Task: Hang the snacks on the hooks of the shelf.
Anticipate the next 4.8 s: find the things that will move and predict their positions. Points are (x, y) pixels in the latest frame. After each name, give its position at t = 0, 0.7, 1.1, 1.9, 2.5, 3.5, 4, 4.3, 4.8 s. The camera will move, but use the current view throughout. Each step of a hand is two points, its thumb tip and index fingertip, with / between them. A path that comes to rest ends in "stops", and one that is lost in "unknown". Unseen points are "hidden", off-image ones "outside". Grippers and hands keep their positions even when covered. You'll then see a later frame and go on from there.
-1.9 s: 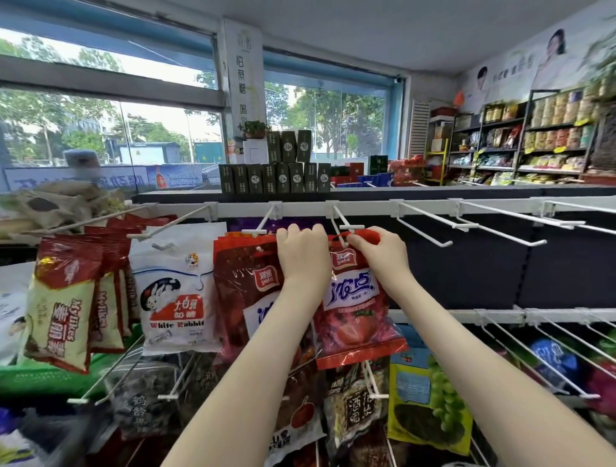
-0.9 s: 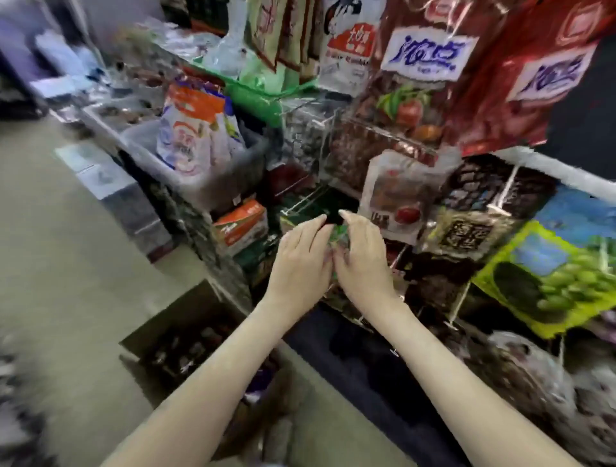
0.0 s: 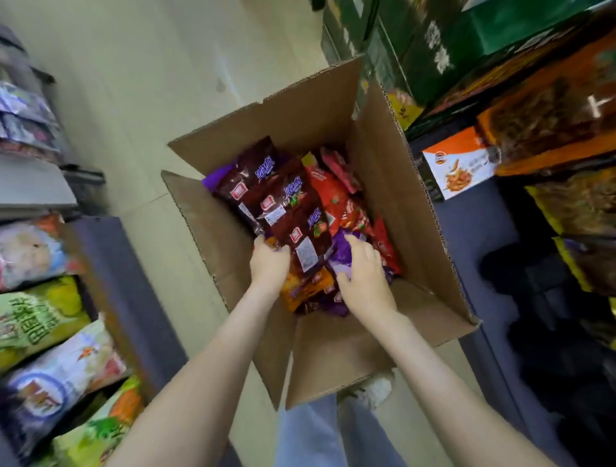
maroon plum candy bag: (302, 236) (412, 216) outside hidden hidden hidden hidden hidden hidden
left hand: (283, 247)/(267, 237) (449, 250)/(447, 266) unknown
right hand: (342, 265)/(348, 232) (451, 208)/(456, 208) unknown

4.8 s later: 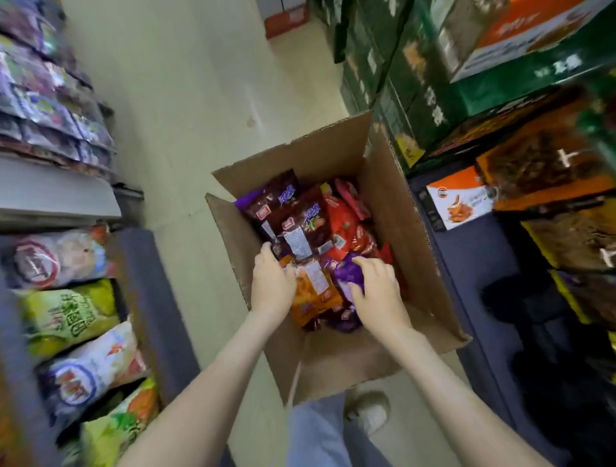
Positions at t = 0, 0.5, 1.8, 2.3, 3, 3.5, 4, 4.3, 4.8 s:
left hand: (287, 263)/(270, 242) (290, 216)/(286, 214) unknown
right hand: (353, 281)/(354, 255) (370, 246)/(368, 228) unknown

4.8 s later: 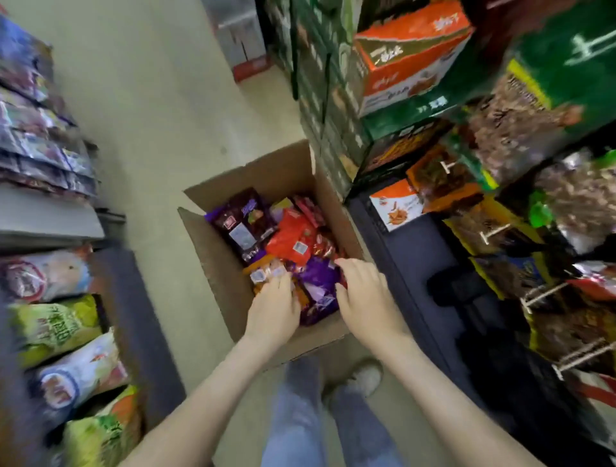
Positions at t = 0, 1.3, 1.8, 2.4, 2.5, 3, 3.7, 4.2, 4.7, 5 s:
orange citrus candy bag: (269, 276) (367, 238) outside hidden hidden hidden hidden hidden hidden hidden
left hand: (294, 296)/(289, 272) (361, 264)/(366, 250) outside unknown
right hand: (340, 286)/(336, 265) (361, 232)/(359, 242) outside unknown

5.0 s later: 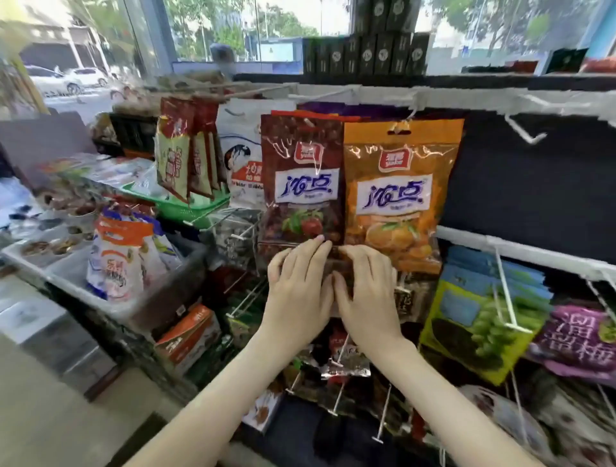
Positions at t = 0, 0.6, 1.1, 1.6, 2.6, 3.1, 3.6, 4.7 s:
maroon plum candy bag: outside outside outside outside (249, 358) (364, 317) (384, 214) (390, 202)
left hand: (327, 271)/(327, 243) outside outside outside (236, 335)/(243, 344) (366, 254)/(354, 260) (382, 123)/(369, 135) (375, 154)/(380, 122)
right hand: (339, 270)/(342, 247) (195, 452)/(193, 431) outside outside (245, 342)/(231, 338) (373, 267)/(370, 270) (402, 122)/(398, 129) (398, 144)/(407, 126)

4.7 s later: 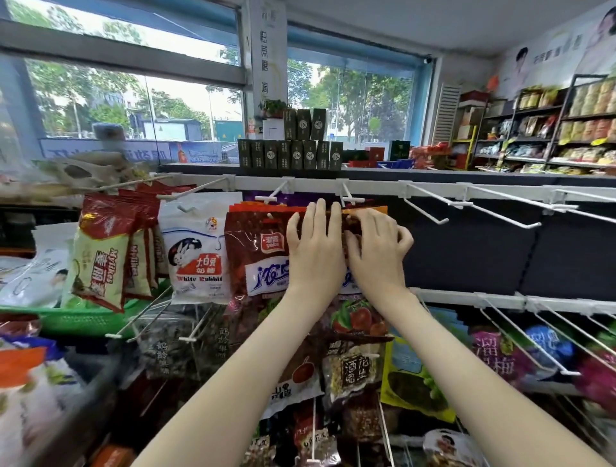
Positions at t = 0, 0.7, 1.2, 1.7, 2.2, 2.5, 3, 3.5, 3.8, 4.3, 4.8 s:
maroon plum candy bag: outside outside outside outside outside outside outside outside outside (253, 457) (370, 388)
left hand: (333, 240)/(330, 213) outside/(234, 452) outside outside outside outside outside outside outside (203, 432)/(194, 437) (356, 341)/(341, 337)
right hand: (352, 231)/(353, 216) (253, 462)/(240, 427) outside outside outside outside outside outside outside (304, 450)/(280, 436) (378, 335)/(375, 328)

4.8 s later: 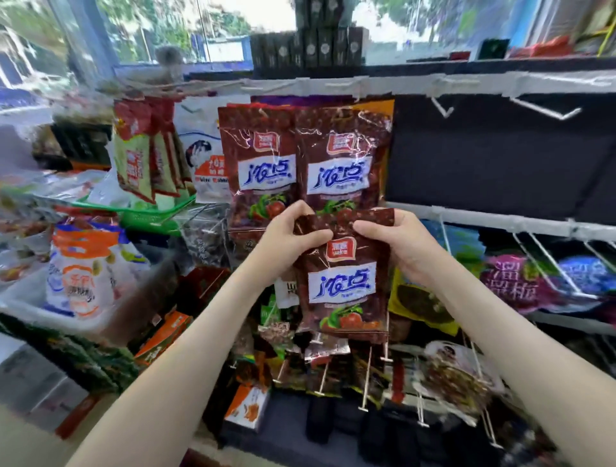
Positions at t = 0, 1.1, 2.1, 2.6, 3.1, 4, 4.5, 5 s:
maroon plum candy bag: (344, 277) (258, 185) (324, 194) (345, 182) (348, 183) hidden hidden hidden
left hand: (331, 233)/(314, 227) (248, 121)/(231, 117) (307, 110)/(292, 113) (328, 105)/(310, 101) (326, 147)/(316, 119) outside outside outside
right hand: (352, 229)/(350, 223) (261, 115)/(266, 116) (324, 114)/(329, 109) (350, 104)/(349, 105) (353, 142)/(372, 113) outside outside outside

